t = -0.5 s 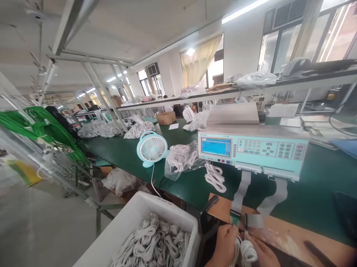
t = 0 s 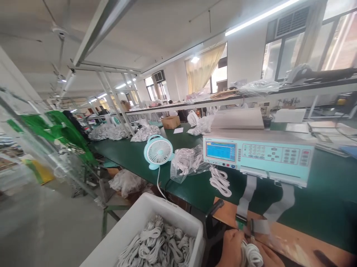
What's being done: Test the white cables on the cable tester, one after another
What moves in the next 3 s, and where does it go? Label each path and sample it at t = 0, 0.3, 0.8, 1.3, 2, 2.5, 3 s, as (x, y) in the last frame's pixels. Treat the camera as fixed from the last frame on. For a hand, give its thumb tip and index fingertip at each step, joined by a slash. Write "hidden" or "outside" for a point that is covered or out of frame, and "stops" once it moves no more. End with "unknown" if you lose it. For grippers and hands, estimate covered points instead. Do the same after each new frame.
coiled white cable: (243, 257) outside outside outside outside outside (256, 264)

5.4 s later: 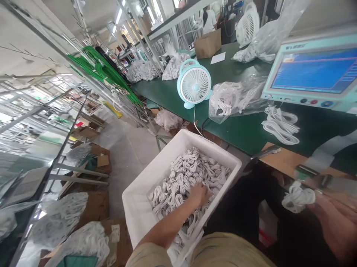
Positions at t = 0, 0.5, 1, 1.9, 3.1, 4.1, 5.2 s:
coiled white cable: hidden hidden (300, 199) outside hidden hidden hidden
coiled white cable: hidden hidden (223, 175) (309, 244) (353, 253) (316, 219) (309, 207)
coiled white cable: hidden hidden (210, 190) (274, 235) (279, 259) (281, 228) (284, 212)
left hand: (212, 192)/(208, 189) (213, 199)/(215, 194) (214, 160)/(214, 159) (306, 200)/(297, 213) (329, 261)/(323, 255) (311, 208)/(309, 203) (307, 186)/(309, 195)

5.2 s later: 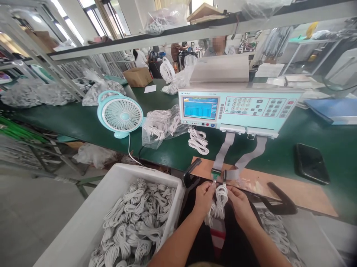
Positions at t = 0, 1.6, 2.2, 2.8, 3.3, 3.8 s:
coiled white cable: (210, 214) (221, 241) (233, 237) (225, 236) (225, 206) (222, 202)
left hand: (216, 184)/(219, 190) (220, 194)/(224, 202) (232, 217)/(230, 221) (221, 213)/(221, 224) (223, 195)/(219, 198) (217, 187)/(217, 196)
right hand: (224, 189)/(221, 189) (274, 228)/(280, 229) (237, 229)/(239, 232) (230, 229)/(226, 230) (227, 191)/(227, 197) (224, 186)/(224, 193)

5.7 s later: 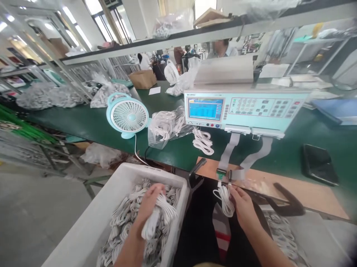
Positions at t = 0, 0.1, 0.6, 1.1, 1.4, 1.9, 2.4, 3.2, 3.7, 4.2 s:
coiled white cable: (225, 200) (225, 200) (240, 216) hidden hidden hidden hidden hidden hidden hidden
coiled white cable: (166, 208) (192, 216) (228, 224) (251, 238) (249, 218) (232, 219) (229, 206) (228, 201) stops
coiled white cable: (151, 225) (175, 231) (214, 230) (241, 254) outside (210, 259) (215, 238) (211, 226) (218, 215) (216, 211)
left hand: (162, 186)/(165, 189) (191, 186)/(193, 190) (224, 190)/(224, 200) (249, 203)/(248, 208) (243, 233)/(237, 242) (225, 212)/(227, 216) (225, 196)/(224, 199) (222, 185)/(222, 194) (223, 183)/(224, 190) (224, 181)/(221, 190)
right hand: (228, 186)/(228, 190) (229, 185)/(228, 190) (243, 199)/(246, 210) (248, 226)/(239, 222) (253, 216)/(246, 214) (240, 217)/(238, 201) (231, 192)/(229, 199) (231, 186)/(228, 191) stops

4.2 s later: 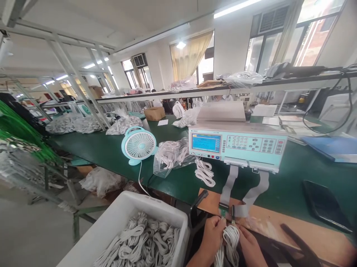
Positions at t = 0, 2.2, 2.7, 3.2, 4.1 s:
coiled white cable: (219, 257) hidden hidden (232, 253) (232, 244)

